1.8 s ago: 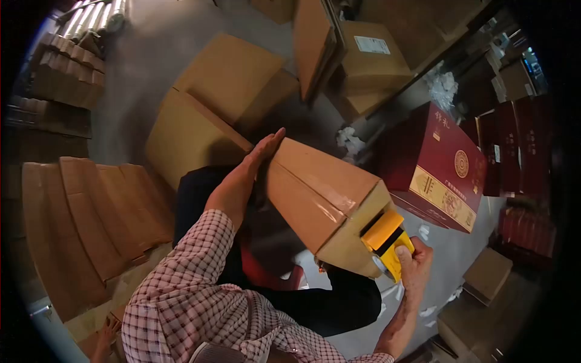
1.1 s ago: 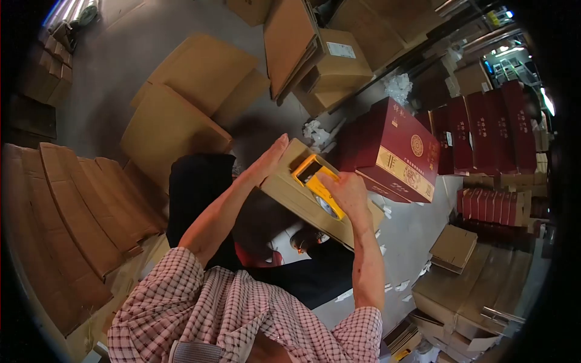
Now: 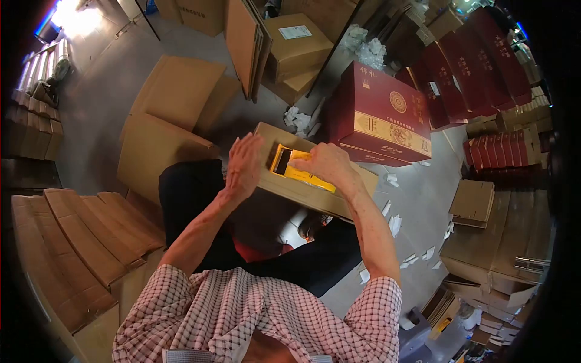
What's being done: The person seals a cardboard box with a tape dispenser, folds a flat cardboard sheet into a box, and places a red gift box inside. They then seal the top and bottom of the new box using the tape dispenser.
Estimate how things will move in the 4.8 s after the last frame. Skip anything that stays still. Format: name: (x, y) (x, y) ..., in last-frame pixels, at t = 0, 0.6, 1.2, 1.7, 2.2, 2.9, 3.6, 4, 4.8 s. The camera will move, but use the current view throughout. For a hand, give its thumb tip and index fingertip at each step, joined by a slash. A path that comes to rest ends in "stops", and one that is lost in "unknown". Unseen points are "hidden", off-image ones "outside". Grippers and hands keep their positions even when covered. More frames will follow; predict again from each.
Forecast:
brown cardboard box: (309, 175) (304, 177) (306, 178) (307, 178) (310, 180) (315, 182) (285, 155) (302, 165) (303, 176)
yellow tape dispenser: (301, 169) (306, 166) (317, 167) (318, 170) (316, 170) (322, 163) (259, 104) (251, 120) (256, 137)
left hand: (260, 159)/(261, 141) (268, 195)/(270, 161) (267, 194)/(273, 157) (267, 194)/(281, 160) (269, 193)/(288, 161) (296, 173)/(304, 140) (242, 115)/(244, 94) (232, 130)/(242, 127) (248, 138)/(249, 134)
right hand: (293, 165)/(316, 165) (303, 159)/(317, 164) (314, 156)/(328, 161) (312, 167)/(327, 163) (306, 168)/(325, 158) (367, 193)/(367, 195) (327, 145)/(319, 138) (296, 135)/(295, 133) (281, 145)/(283, 145)

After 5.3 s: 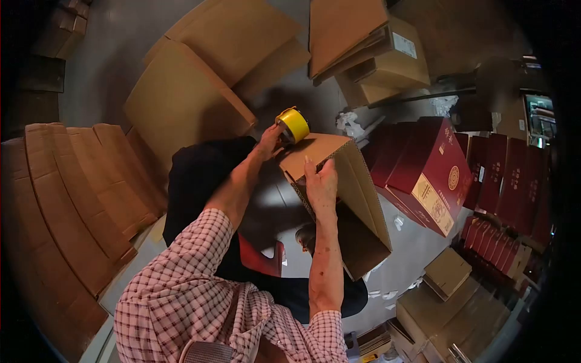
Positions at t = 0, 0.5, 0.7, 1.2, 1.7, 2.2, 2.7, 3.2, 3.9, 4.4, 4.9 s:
brown cardboard box: (340, 198) (332, 200) (330, 203) (329, 202) (332, 200) (322, 192) (319, 188) (316, 197) stops
yellow tape dispenser: (291, 127) (278, 123) (276, 124) (276, 123) (272, 118) stops
red gift box: (439, 174) (439, 174) (439, 174) (439, 174) (439, 174) (439, 174) (439, 174) (432, 172) (448, 177) (416, 213) (399, 209)
left hand: (284, 122)/(289, 124) (272, 121)/(281, 120) (270, 121)/(279, 121) (268, 120)/(276, 121) (289, 123)/(293, 130) (316, 158)/(316, 143) (314, 151)/(311, 127) (423, 154)/(412, 147) (431, 137)/(426, 143) (362, 156)/(378, 154) (342, 137)/(351, 131)
right hand: (307, 159)/(314, 162) (295, 156)/(296, 169) (294, 163)/(297, 174) (296, 153)/(292, 163) (295, 153)/(291, 168) (394, 231)/(396, 224) (431, 249)/(431, 248) (448, 231)/(438, 227) (449, 265)/(444, 241) (422, 290)/(422, 262) (415, 270)/(412, 248)

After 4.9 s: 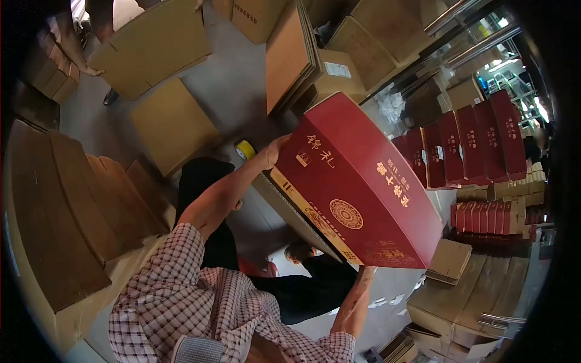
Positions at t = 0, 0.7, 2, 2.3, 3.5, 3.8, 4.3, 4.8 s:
brown cardboard box: (292, 216) (292, 216) (312, 204) (304, 203) (297, 199) (295, 200) (303, 203) (308, 202)
red gift box: (356, 186) (336, 189) (328, 196) stops
left hand: (294, 140)/(301, 137) (288, 130)/(297, 135) (290, 163)/(288, 150) (287, 162)/(289, 154) (284, 159)/(288, 153) (284, 159)/(290, 154) (278, 166)/(279, 158) (281, 165)/(283, 157)
right hand: (390, 231)/(383, 218) (383, 229)/(377, 217) (283, 174)/(306, 161) (350, 203)/(371, 203) (326, 223)/(330, 232) (322, 218)/(343, 213) (361, 228)/(347, 236) (349, 170)/(343, 180)

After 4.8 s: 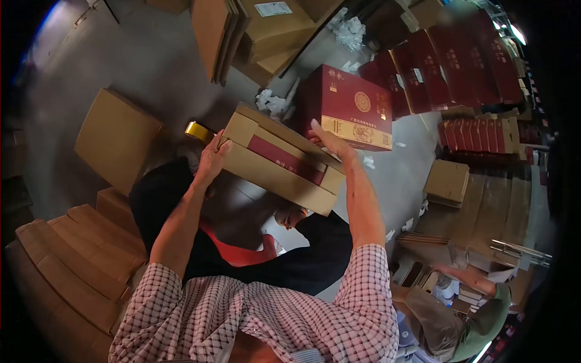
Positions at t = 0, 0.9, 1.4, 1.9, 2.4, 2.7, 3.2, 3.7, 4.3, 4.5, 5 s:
brown cardboard box: (283, 160) (270, 158) (270, 160) (264, 158) (261, 160) (262, 155) (261, 155) (257, 161) (235, 147) (227, 143) (209, 150)
left hand: (231, 142)/(232, 130) (229, 145)/(220, 130) (229, 141)/(221, 130) (228, 142)/(221, 129) (228, 138)/(221, 129) (228, 132)/(223, 125) (226, 130)/(225, 121) (221, 135)/(220, 127) (223, 134)/(222, 131) (225, 134)/(221, 130) (225, 142)/(223, 136)
right hand: (314, 121)/(311, 132) (243, 130)/(259, 118) (243, 137)/(256, 119) (235, 176)/(243, 126) (233, 171)/(238, 129) (234, 168)/(237, 127) (237, 175)/(241, 125) (233, 174)/(236, 131) (234, 174)/(230, 130) (236, 172)/(237, 127) (178, 128)/(197, 122)

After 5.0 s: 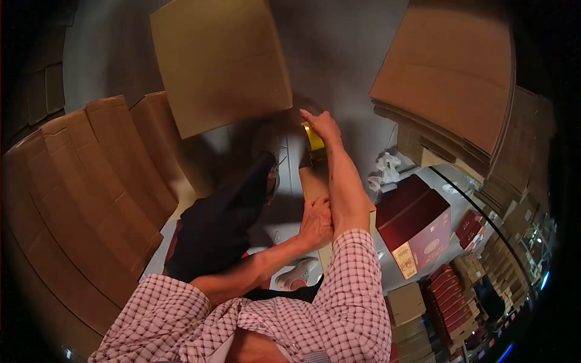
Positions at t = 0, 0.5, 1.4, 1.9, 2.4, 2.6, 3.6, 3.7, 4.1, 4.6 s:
brown cardboard box: (320, 204) (340, 239) (335, 236) (335, 237) (333, 232) (332, 231) (337, 233) (337, 233) (337, 240) (338, 241)
yellow tape dispenser: (314, 141) (336, 162) (377, 272) (375, 282) (362, 288) (359, 285) (383, 331) (382, 330) (393, 329) (418, 323)
left hand: (342, 223)/(345, 208) (348, 225)/(343, 206) (346, 221)/(345, 190) (350, 226)/(347, 196) (352, 223)/(350, 196) (352, 223)/(350, 196) (352, 225)/(353, 201) (351, 224)/(354, 202) (350, 230)/(358, 208) (350, 229)/(349, 197)
right hand: (300, 112)/(321, 118) (330, 132)/(333, 147) (391, 289)/(399, 254) (383, 302)/(386, 271) (369, 311)/(375, 278) (364, 303)/(373, 278) (390, 331)/(382, 335) (388, 332)/(383, 335) (399, 337)/(395, 338) (421, 336)/(414, 339)

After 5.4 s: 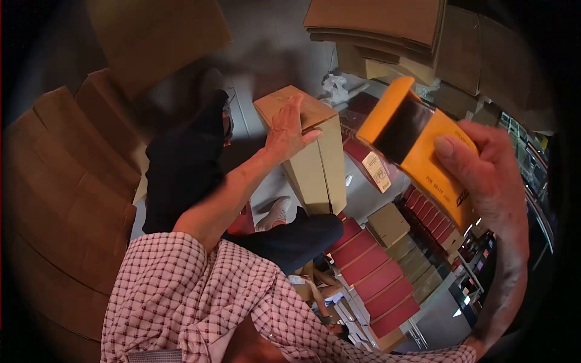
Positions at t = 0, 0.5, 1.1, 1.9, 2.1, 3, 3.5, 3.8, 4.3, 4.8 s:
brown cardboard box: (306, 149) (303, 145) (308, 148) (307, 150) (309, 152) (321, 162) (326, 176) (328, 181) stops
yellow tape dispenser: (422, 150) (403, 208) (403, 219) (392, 231) (384, 239) (344, 220) (338, 210) stops
left hand: (315, 135)/(301, 96) (315, 135)/(305, 108) (316, 135)/(315, 110) (317, 137)/(315, 112) (316, 136)/(318, 113) (306, 158)/(332, 124) (308, 159)/(333, 126) (309, 159)/(334, 127) (313, 157)/(334, 128) (353, 138)/(355, 115)
right hand: (436, 139)/(434, 165) (417, 213)/(409, 204) (415, 222)/(409, 216) (400, 237)/(405, 219) (390, 245)/(398, 227) (349, 221)/(349, 215) (342, 211)/(341, 208) stops

